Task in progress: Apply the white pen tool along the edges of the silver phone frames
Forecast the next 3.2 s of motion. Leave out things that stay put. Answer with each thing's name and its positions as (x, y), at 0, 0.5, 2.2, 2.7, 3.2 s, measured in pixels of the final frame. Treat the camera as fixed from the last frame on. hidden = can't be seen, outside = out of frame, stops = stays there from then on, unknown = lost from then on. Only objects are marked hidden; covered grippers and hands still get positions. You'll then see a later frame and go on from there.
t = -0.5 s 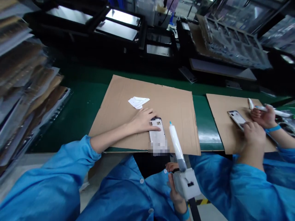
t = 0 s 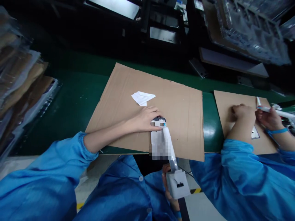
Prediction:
white pen tool with blue tip and gray grip: (181, 162) (182, 165) hidden (173, 161) (173, 161)

